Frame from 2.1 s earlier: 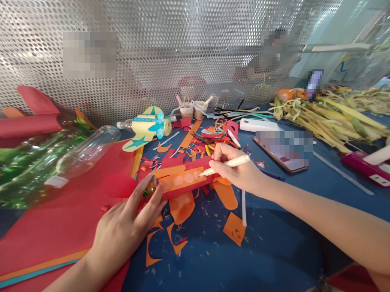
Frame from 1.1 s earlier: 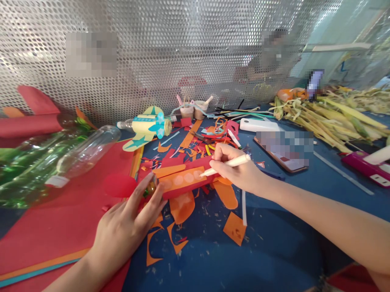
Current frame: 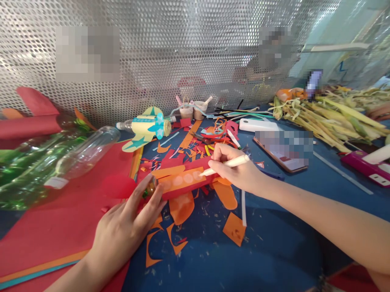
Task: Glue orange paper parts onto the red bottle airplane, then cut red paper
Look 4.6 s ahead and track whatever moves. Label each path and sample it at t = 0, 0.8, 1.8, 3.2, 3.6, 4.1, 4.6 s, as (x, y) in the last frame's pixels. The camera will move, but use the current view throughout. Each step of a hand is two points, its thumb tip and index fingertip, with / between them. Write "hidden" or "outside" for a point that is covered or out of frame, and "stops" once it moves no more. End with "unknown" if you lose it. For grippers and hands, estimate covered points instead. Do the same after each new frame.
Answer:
white marker pen: (225, 166) (235, 148) (235, 142) (236, 134) (227, 159) (224, 159) (221, 162)
red bottle airplane with orange wings: (182, 182) (180, 179) (176, 174) (176, 165) (171, 164) stops
left hand: (156, 203)/(160, 188) (157, 200)/(153, 176) (155, 199)/(160, 182) (196, 150)/(194, 152) (200, 162)/(194, 155) (196, 164)/(196, 150) (196, 164)/(196, 152)
right hand: (208, 163)/(223, 167) (226, 134)/(230, 147) (222, 139)/(222, 138) (233, 128)/(227, 135) (213, 156)/(219, 157) (210, 156)/(217, 157) (207, 160)/(214, 160)

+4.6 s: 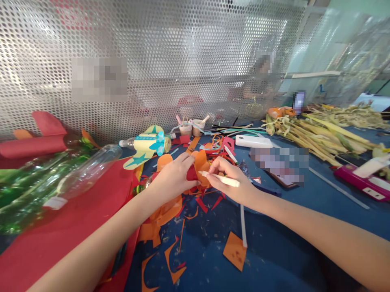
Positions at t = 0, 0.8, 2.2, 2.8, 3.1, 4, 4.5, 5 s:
white marker pen: (220, 178) (228, 173) (223, 173) (227, 173) (227, 174) (220, 176) (229, 168) (227, 172)
right hand: (207, 177)/(213, 177) (215, 169)/(223, 172) (210, 170)/(218, 173) (215, 172)/(224, 174) (215, 173)/(224, 174) (208, 174)/(217, 176) (216, 160)/(221, 168) (218, 169)/(221, 171)

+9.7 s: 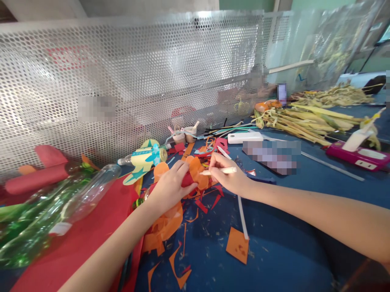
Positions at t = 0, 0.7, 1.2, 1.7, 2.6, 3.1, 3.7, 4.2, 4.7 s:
white marker pen: (219, 171) (218, 171) (217, 171) (220, 174) (221, 176) (216, 179) stops
right hand: (208, 170)/(215, 171) (207, 170)/(215, 172) (208, 170)/(214, 172) (210, 171)/(216, 175) (206, 173)/(214, 174) (202, 180)/(212, 180) stops

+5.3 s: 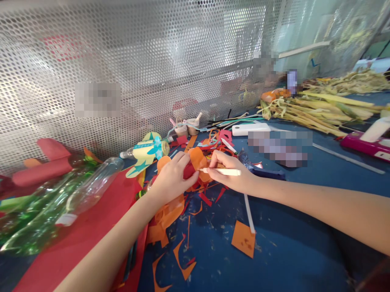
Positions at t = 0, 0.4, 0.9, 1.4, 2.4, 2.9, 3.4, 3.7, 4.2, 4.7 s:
white marker pen: (221, 171) (222, 171) (222, 170) (221, 170) (221, 169) (221, 170) (230, 160) stops
right hand: (206, 172)/(216, 171) (208, 171)/(217, 170) (207, 170)/(217, 169) (206, 169)/(217, 169) (207, 170)/(217, 169) (207, 170)/(217, 170) (215, 157)/(222, 161) (215, 154)/(223, 160) (212, 157)/(220, 162) (213, 156)/(220, 161)

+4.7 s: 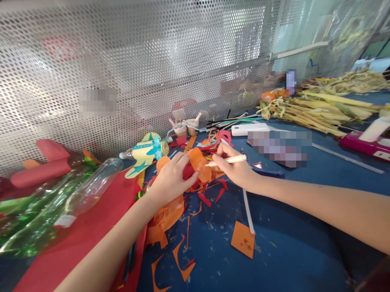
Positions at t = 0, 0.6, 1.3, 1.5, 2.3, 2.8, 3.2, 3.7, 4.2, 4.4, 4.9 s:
right hand: (212, 157)/(220, 162) (210, 159)/(219, 163) (211, 158)/(220, 163) (212, 158)/(220, 163) (213, 157)/(221, 163) (212, 157)/(220, 162) (211, 158)/(220, 162) (211, 159)/(219, 164) (212, 157)/(221, 163) (212, 157)/(221, 162) (216, 149)/(223, 159)

